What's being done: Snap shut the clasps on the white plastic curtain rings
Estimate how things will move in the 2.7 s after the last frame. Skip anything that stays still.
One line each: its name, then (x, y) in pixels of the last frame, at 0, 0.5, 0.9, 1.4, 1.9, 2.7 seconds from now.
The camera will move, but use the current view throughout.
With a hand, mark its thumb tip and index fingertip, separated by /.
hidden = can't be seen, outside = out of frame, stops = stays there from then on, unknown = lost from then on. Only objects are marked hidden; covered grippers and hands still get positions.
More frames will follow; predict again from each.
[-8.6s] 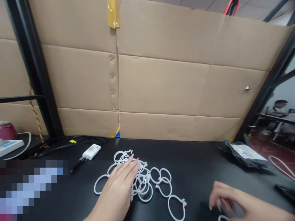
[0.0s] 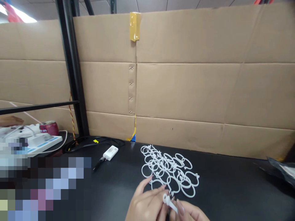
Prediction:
white plastic curtain ring: (171, 205) (169, 210) (170, 209) (176, 191) (213, 178) (217, 185)
left hand: (163, 198)/(170, 197) (162, 200)/(169, 212) (165, 199)/(172, 212) (167, 201)/(173, 192) (163, 204)/(170, 184) (165, 200)/(173, 188)

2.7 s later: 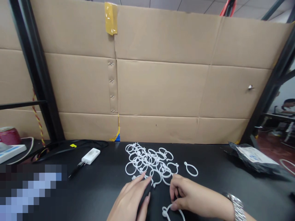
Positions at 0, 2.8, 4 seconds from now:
white plastic curtain ring: (174, 214) (153, 197) (190, 170)
left hand: (145, 192)/(152, 180) (149, 194)/(155, 189) (143, 192)/(151, 181)
right hand: (175, 211)/(173, 202) (156, 187)/(163, 210) (168, 176)/(170, 172)

